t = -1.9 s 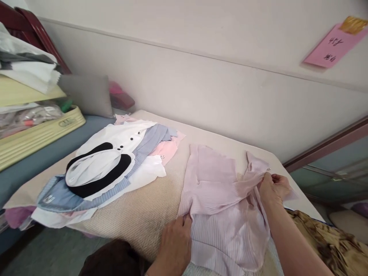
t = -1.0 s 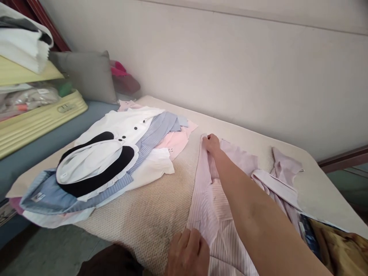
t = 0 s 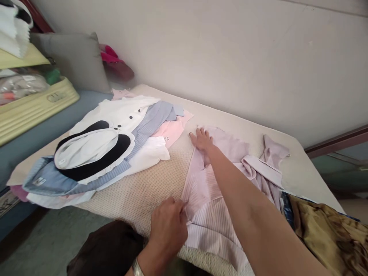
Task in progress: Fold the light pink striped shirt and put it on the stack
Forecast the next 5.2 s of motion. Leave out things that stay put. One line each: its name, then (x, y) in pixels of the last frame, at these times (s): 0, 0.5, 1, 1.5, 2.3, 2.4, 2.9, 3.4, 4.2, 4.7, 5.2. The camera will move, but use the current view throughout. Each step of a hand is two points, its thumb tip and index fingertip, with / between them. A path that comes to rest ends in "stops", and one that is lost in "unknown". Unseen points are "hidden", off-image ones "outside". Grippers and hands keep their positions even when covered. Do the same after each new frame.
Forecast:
light pink striped shirt: (230, 188) (243, 197) (241, 195) (239, 193) (238, 198) (237, 198) (235, 201) (237, 202) (229, 202) (233, 201) (234, 202)
left hand: (176, 212)/(182, 212) (173, 206)/(177, 200) (172, 214)/(175, 212) (174, 214)/(175, 215) (178, 218)/(178, 218) (177, 221)/(178, 220) (176, 223)/(175, 225) (179, 226)/(182, 222) (204, 206)/(202, 184) (212, 216)/(211, 190) (208, 217)/(214, 203)
right hand: (191, 133)/(198, 128) (205, 223)/(193, 209) (188, 215)/(187, 216) (224, 252)/(212, 241) (238, 257)/(233, 255) (237, 257)/(232, 255) (241, 270)/(231, 251) (238, 266)/(229, 251) (269, 179)/(270, 177) (316, 150)/(313, 145) (283, 115)/(281, 114)

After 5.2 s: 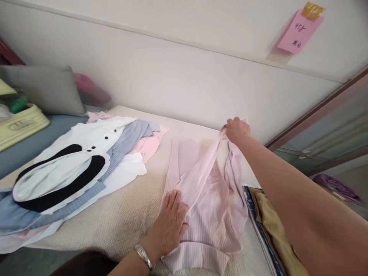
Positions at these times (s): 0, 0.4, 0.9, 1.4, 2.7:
light pink striped shirt: (204, 203) (201, 192) (192, 186) (196, 186) (193, 189)
left hand: (184, 223)/(188, 208) (182, 227)/(192, 205) (190, 231)/(188, 201) (184, 229)/(187, 199) (168, 197)/(170, 195)
right hand: (228, 126)/(228, 126) (199, 121)/(198, 120) (178, 132)/(179, 128) unknown

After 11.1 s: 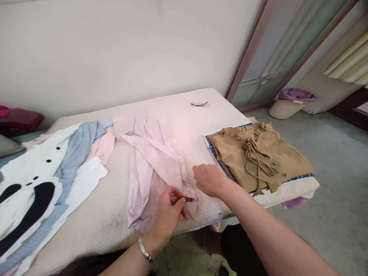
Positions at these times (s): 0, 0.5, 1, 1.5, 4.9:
left hand: (187, 197)/(180, 198) (196, 195)/(195, 192) (194, 200)/(196, 194) (195, 211)/(191, 187) (197, 192)/(192, 188)
right hand: (200, 176)/(197, 177) (188, 175)/(189, 176) (193, 170)/(192, 171) (185, 169)/(184, 168) (158, 117)/(162, 112)

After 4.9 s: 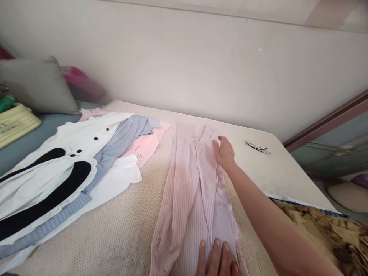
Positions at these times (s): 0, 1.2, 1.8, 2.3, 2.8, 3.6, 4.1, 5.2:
light pink striped shirt: (197, 207) (200, 201) (188, 194) (198, 198) (207, 203) (205, 202) (202, 200) (200, 183)
left hand: (236, 271)/(235, 263) (207, 152)/(205, 153) (202, 130)/(199, 129) (217, 146)/(214, 141) unknown
right hand: (214, 141)/(217, 138) (222, 239)/(216, 232) unknown

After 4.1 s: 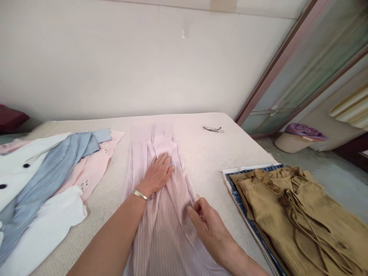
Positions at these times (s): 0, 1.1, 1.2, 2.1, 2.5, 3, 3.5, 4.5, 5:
light pink striped shirt: (164, 209) (167, 186) (167, 184) (167, 188) (163, 185) (158, 188) (158, 189) (153, 194) (150, 197)

